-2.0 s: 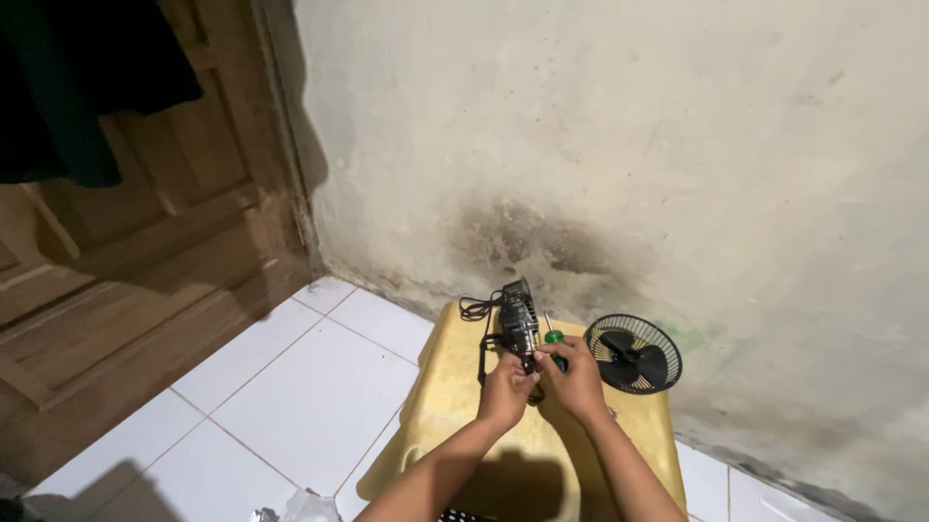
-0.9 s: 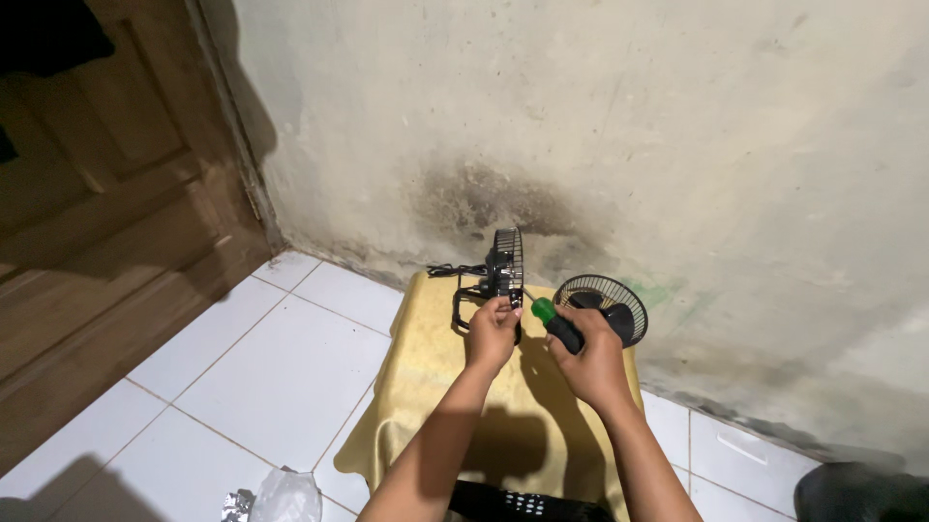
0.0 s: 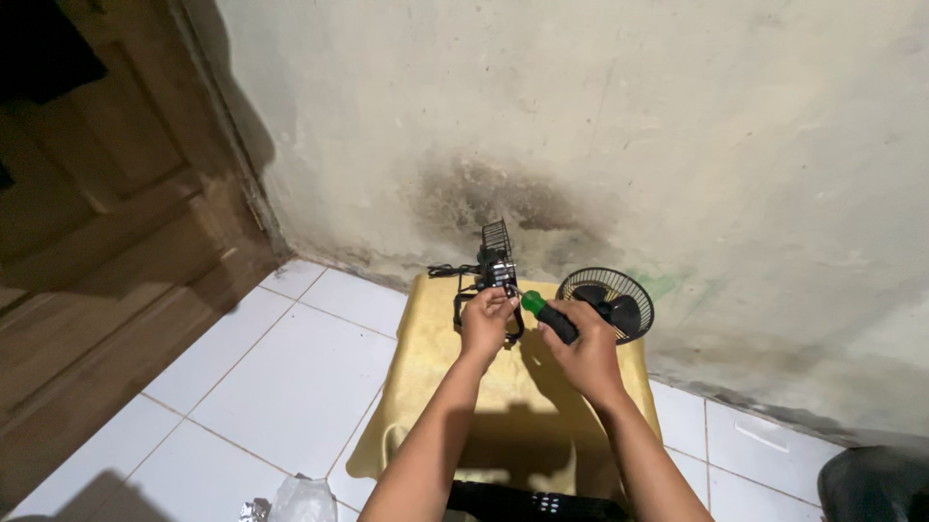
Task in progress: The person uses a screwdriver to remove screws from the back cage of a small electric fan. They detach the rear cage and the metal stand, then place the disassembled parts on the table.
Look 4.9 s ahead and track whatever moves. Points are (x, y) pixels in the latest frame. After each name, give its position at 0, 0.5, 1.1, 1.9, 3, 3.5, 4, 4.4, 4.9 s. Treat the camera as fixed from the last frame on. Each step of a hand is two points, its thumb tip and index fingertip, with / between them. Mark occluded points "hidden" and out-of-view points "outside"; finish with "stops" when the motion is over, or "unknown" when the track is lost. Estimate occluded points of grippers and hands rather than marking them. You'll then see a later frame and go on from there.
small black fan body with rear cage and stand: (495, 268) (498, 267) (499, 262) (514, 261) (522, 267) (509, 278) (511, 289) stops
green and black screwdriver: (541, 310) (544, 309) (541, 301) (556, 302) (564, 311) (552, 321) (569, 320) (578, 315) (582, 316)
left hand: (514, 300)/(512, 294) (517, 299)/(513, 293) (520, 294)/(518, 287) (542, 293)/(537, 290) (552, 303)/(522, 285) (508, 301)/(481, 254) (506, 272)/(517, 262) (507, 292)/(518, 278) (511, 301)/(517, 282)
right hand: (544, 327)/(552, 304) (544, 326)/(553, 303) (539, 316)/(551, 299) (551, 323)/(571, 300) (561, 330)/(572, 299) (553, 341)/(560, 312) (574, 341)/(587, 308) (581, 338)/(593, 303) (590, 316)/(590, 313)

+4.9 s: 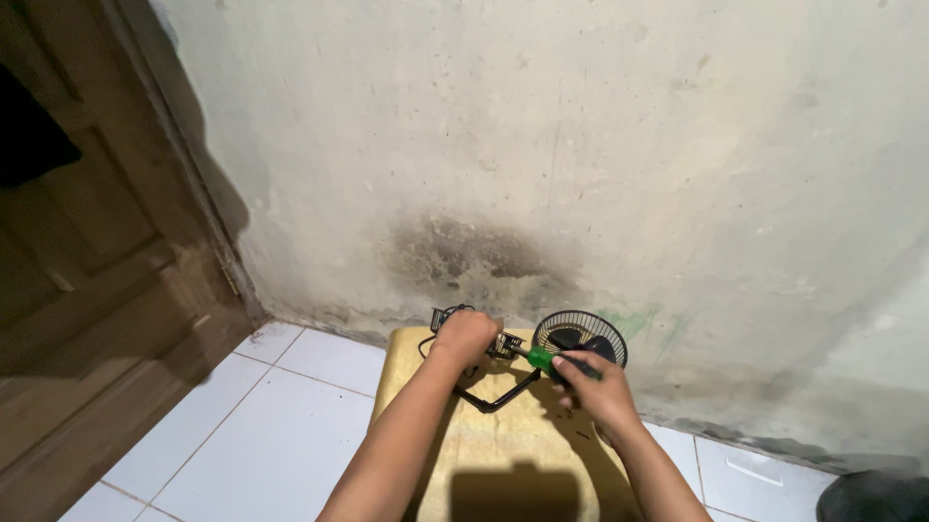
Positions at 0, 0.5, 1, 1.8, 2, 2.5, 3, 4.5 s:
right hand: (557, 362)/(557, 359) (545, 382)/(550, 362) (576, 393)/(537, 368) (555, 365)/(566, 354) (562, 349)/(564, 358) (567, 381)/(551, 348) (553, 371)/(566, 337) (552, 380)/(556, 352)

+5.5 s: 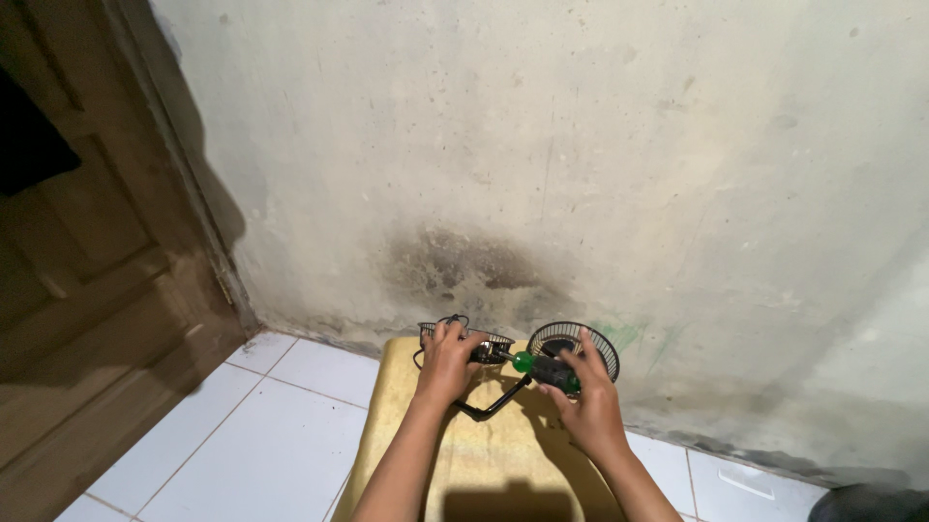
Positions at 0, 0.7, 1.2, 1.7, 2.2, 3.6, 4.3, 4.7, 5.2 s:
right hand: (544, 386)/(563, 354) (546, 372)/(552, 374) (542, 382)/(561, 353) (547, 391)/(543, 370) (535, 388)/(549, 356) (534, 388)/(537, 376) (535, 388)/(541, 371) (532, 396)/(550, 348) (548, 399)/(541, 366)

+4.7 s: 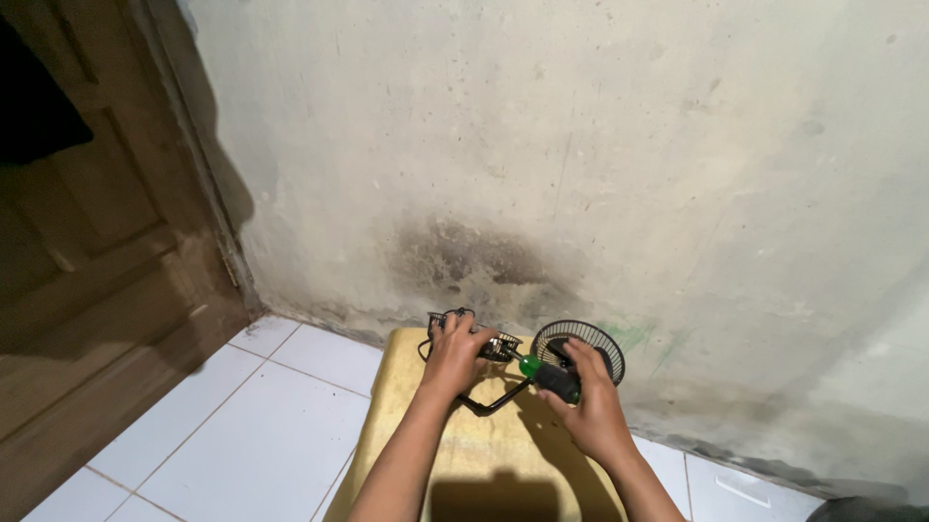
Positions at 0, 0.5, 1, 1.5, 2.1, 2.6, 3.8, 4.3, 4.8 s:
right hand: (545, 392)/(565, 345) (560, 396)/(554, 362) (550, 395)/(562, 366) (546, 401)/(557, 369) (556, 389)/(570, 363) (556, 376)/(562, 364) (558, 392)/(566, 356) (553, 372)/(558, 359) (562, 392)/(561, 360)

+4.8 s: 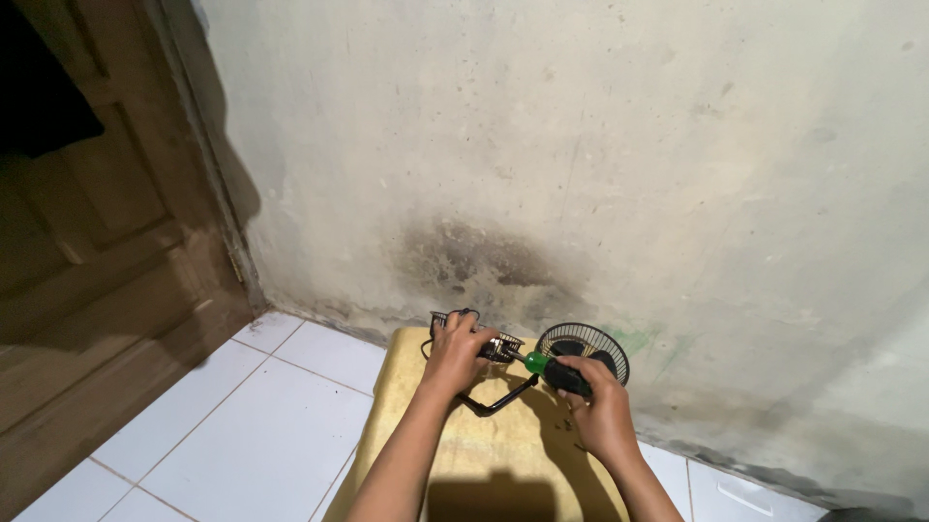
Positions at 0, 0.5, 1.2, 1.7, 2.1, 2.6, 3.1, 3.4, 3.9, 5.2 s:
right hand: (563, 394)/(562, 361) (551, 382)/(556, 360) (559, 398)/(552, 364) (550, 392)/(568, 350) (563, 395)/(556, 365) (548, 386)/(574, 353) (562, 393)/(557, 365) (553, 374)/(554, 369) (550, 390)/(561, 362) (541, 395)/(550, 376)

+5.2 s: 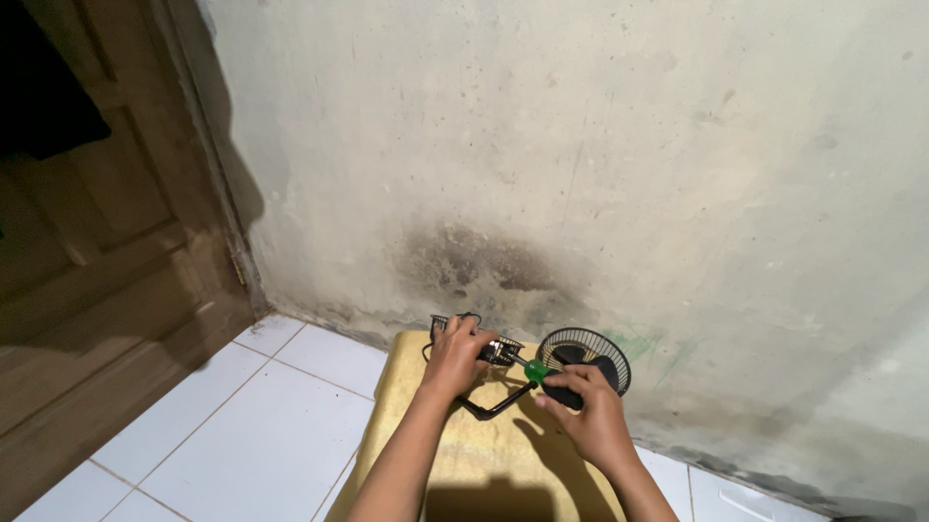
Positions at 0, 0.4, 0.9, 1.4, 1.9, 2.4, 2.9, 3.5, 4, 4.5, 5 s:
right hand: (542, 401)/(551, 382) (554, 399)/(568, 368) (551, 383)/(561, 367) (560, 402)/(562, 369) (549, 399)/(567, 370) (548, 401)/(564, 374) (554, 407)/(567, 382) (553, 399)/(574, 380) (545, 393)/(564, 371) (551, 397)/(568, 371) (553, 385)/(565, 374)

